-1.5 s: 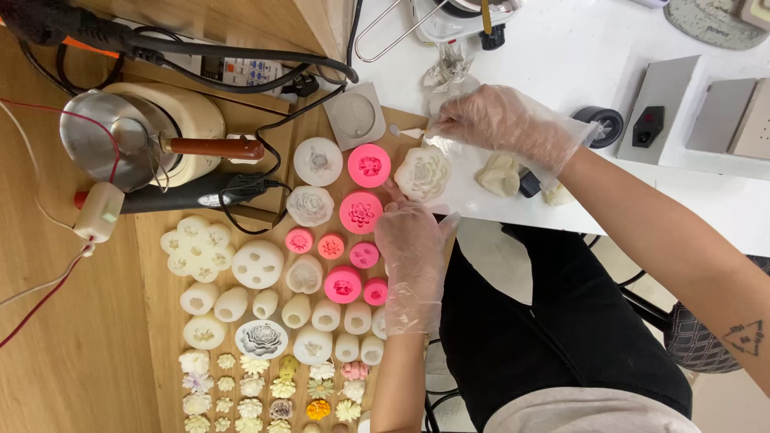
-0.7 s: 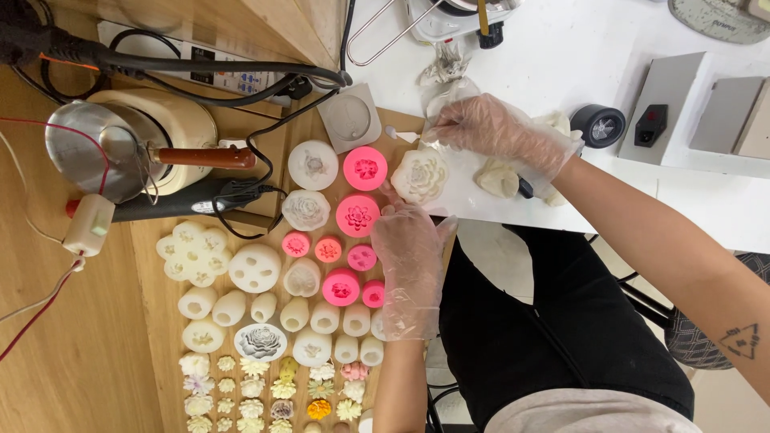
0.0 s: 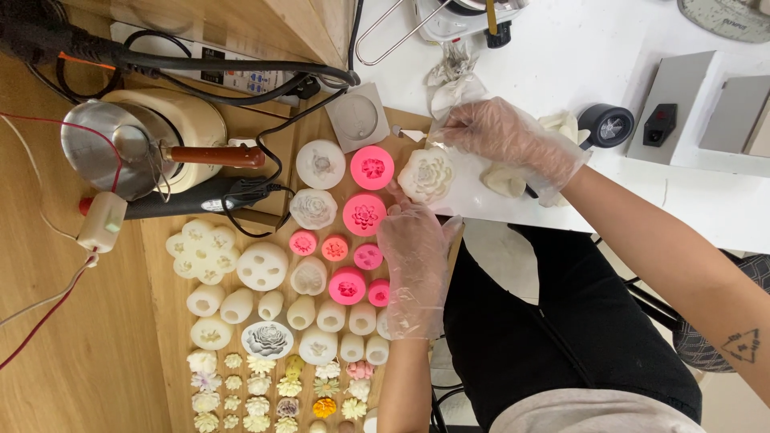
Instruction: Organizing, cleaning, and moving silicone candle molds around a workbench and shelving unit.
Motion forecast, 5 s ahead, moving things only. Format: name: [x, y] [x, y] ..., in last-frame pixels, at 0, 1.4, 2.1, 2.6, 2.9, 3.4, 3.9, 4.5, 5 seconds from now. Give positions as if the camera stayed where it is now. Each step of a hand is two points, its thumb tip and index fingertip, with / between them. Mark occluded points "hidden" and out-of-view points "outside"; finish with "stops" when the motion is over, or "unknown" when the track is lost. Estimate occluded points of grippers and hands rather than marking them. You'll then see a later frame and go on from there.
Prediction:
yellow-handled scraper knife: [430, 137] [427, 135] [427, 140] [426, 139] [426, 136] [424, 134] [420, 135] [584, 11] [472, 134]
left hand: [461, 222]/[385, 181] [460, 220]/[390, 185] [459, 223]/[389, 188] [459, 223]/[398, 195] [459, 223]/[401, 201] [457, 223]/[412, 215] stops
right hand: [445, 140]/[450, 134] [433, 138]/[446, 133] [440, 138]/[451, 136] [429, 140]/[452, 145] [431, 139]/[449, 144] [433, 137]/[446, 136] [422, 138]/[440, 144] [597, 28]/[588, 38] [495, 148]/[491, 137]

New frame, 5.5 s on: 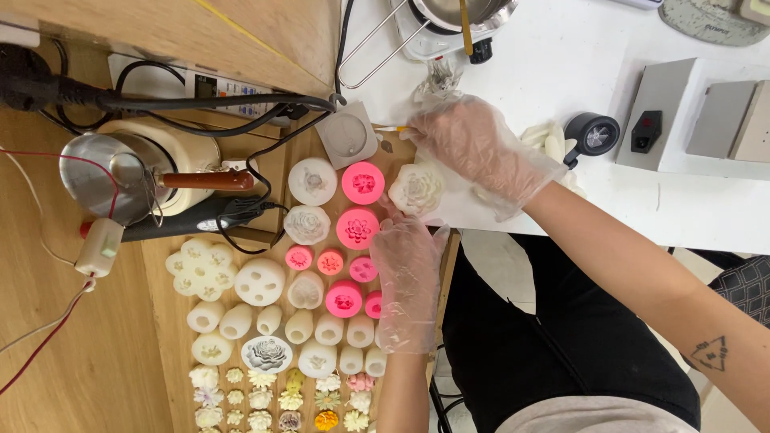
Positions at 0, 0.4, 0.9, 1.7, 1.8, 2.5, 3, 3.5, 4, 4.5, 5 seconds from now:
yellow-handled scraper knife: [402, 129] [408, 135] [430, 134] [425, 140] [426, 139] [422, 136] [430, 136] [491, 118] outside outside [726, 241]
cream latex gloves: [547, 144] [547, 144] [547, 144] [547, 144] [547, 144] [547, 144] [547, 144] [547, 144] [547, 144] [547, 144] [543, 163]
left hand: [447, 231]/[406, 228] [444, 230]/[402, 228] [372, 196]/[365, 202] [393, 138]/[380, 143] [394, 137]/[384, 142] [399, 142]/[389, 133] [403, 139]/[392, 134] [444, 131]/[440, 108] outside [502, 188]/[489, 158] [542, 171]/[518, 96]
right hand: [412, 136]/[421, 129] [419, 140]/[435, 126] [444, 138]/[464, 130] [442, 140]/[448, 130] [444, 139]/[443, 128] [438, 138]/[436, 126] [447, 142]/[452, 130] [511, 129]/[516, 112] outside outside [731, 266]/[719, 257]

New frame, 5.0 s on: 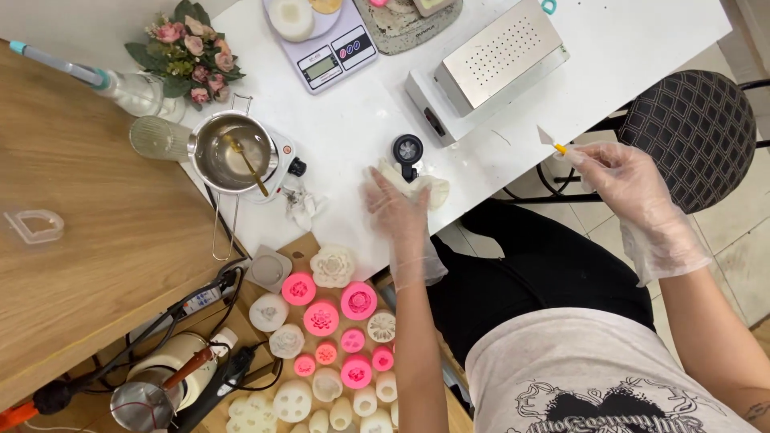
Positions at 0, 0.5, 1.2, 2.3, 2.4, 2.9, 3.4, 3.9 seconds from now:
yellow-handled scraper knife: [559, 148] [591, 125] [722, 86] [689, 174] [691, 181] [709, 173] [716, 134] [716, 116]
cream latex gloves: [421, 188] [404, 195] [582, 28] outside outside outside outside outside
left hand: [430, 189]/[368, 169] [383, 189]/[377, 194] [633, 15]/[612, 7] outside outside outside outside outside
right hand: [575, 162]/[571, 159] [608, 136]/[594, 133] [736, 93]/[714, 99] [701, 186]/[690, 188] [699, 193]/[688, 197] [717, 181]/[703, 185] [728, 142]/[713, 145] [726, 124]/[711, 128]

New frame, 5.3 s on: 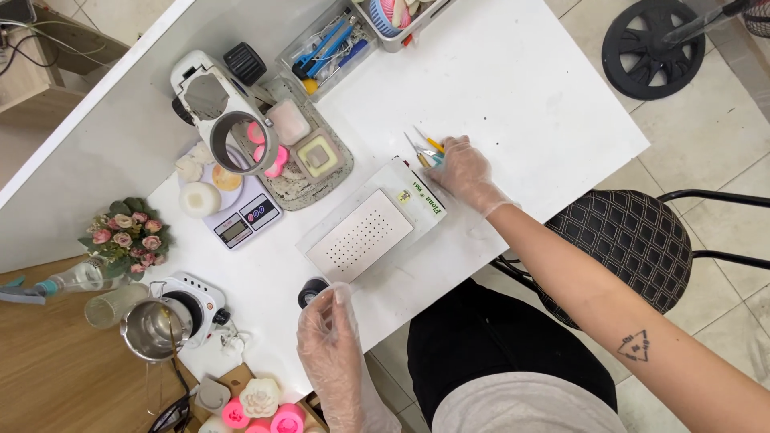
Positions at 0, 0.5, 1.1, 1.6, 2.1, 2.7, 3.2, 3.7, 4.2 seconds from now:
yellow-handled scraper knife: [433, 143] [463, 173] [458, 167] [350, 73] [321, 62] [426, 160] [332, 206] [318, 216] [299, 225]
teal scissors and craft tools bunch: [428, 154] [461, 180] [463, 184] [363, 64] [336, 42] [351, 39] stops
gray machine with perforated metal top: [368, 229] [368, 229] [368, 229] [368, 229] [368, 229] [367, 221] [339, 234] stops
left hand: [338, 294]/[337, 292] [426, 318]/[419, 308] [457, 358]/[454, 346] [344, 361]/[344, 346] [292, 316]/[288, 308] [295, 221]/[316, 233] [274, 218]/[314, 226] [268, 217]/[313, 223] [268, 214]/[306, 223]
right hand: [424, 175]/[446, 148] [464, 190]/[478, 178] [465, 190]/[469, 185] [367, 72]/[379, 71] [347, 48]/[344, 48] [408, 184]/[435, 184] [340, 199]/[340, 189] [322, 207]/[326, 201] [298, 219]/[312, 211]

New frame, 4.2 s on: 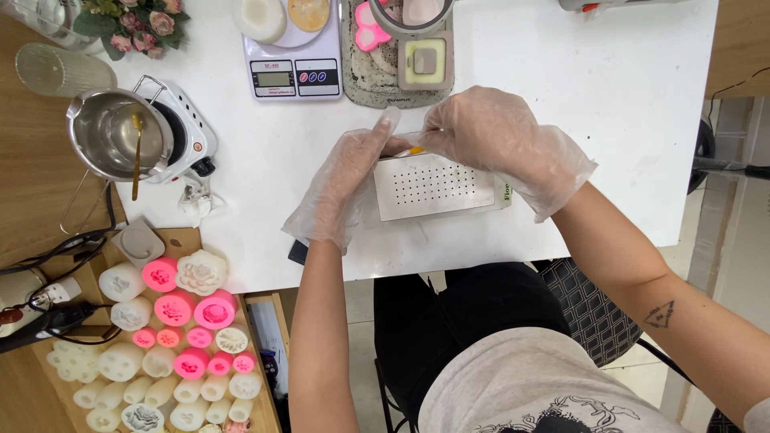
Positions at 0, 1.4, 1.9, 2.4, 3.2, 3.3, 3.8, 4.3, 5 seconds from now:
yellow-handled scraper knife: [416, 150] [417, 155] [407, 148] [393, 155] [549, 137] [569, 140] [535, 124] [639, 107] outside
gray machine with perforated metal top: [436, 180] [437, 183] [435, 183] [444, 172] [444, 172] [444, 172] [440, 169] [520, 156] [648, 46]
left hand: [390, 116]/[404, 146] [393, 128]/[398, 156] [392, 124]/[392, 150] [293, 122]/[327, 133] [237, 159]/[218, 140] [317, 169]/[308, 153] [388, 150]/[375, 166] [476, 124]/[448, 137] outside/[568, 43]
right hand: [424, 144]/[440, 143] [435, 162]/[426, 150] [429, 157]/[422, 141] [413, 171]/[392, 147] [549, 162]/[552, 185] [547, 160]/[540, 178] [509, 136]/[512, 153] [605, 118]/[606, 132] outside/[737, 19]

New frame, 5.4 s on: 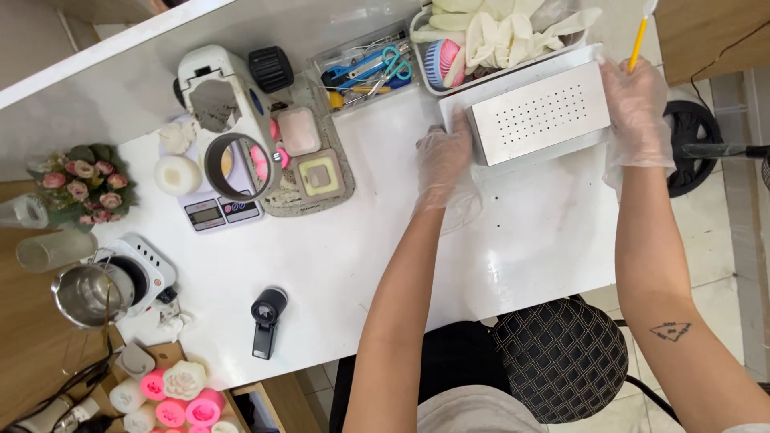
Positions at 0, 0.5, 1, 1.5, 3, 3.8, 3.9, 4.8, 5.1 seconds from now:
yellow-handled scraper knife: [639, 40] [630, 180] [430, 295] [431, 355] [431, 309] [481, 216] [477, 216] [479, 204] [484, 222]
gray machine with perforated metal top: [532, 111] [543, 77] stops
lavender digital scale with candles: [205, 183] [205, 183] [205, 183] [190, 161] [282, 263] [407, 174] [407, 167] [411, 158] [408, 147]
left hand: [460, 108]/[441, 129] [314, 251]/[316, 240] [171, 283]/[183, 271] [183, 201]/[198, 201] [265, 318]/[270, 299] [390, 229]/[386, 218] [390, 220]/[386, 211] [388, 216]/[381, 213] [352, 269]/[329, 254]
right hand: [598, 62]/[616, 81] [579, 178]/[594, 181] [394, 297]/[410, 300] [399, 361]/[413, 354] [401, 325]/[415, 312] [459, 239]/[463, 224] [456, 235]/[458, 221] [451, 218]/[449, 216] [459, 238]/[465, 227]

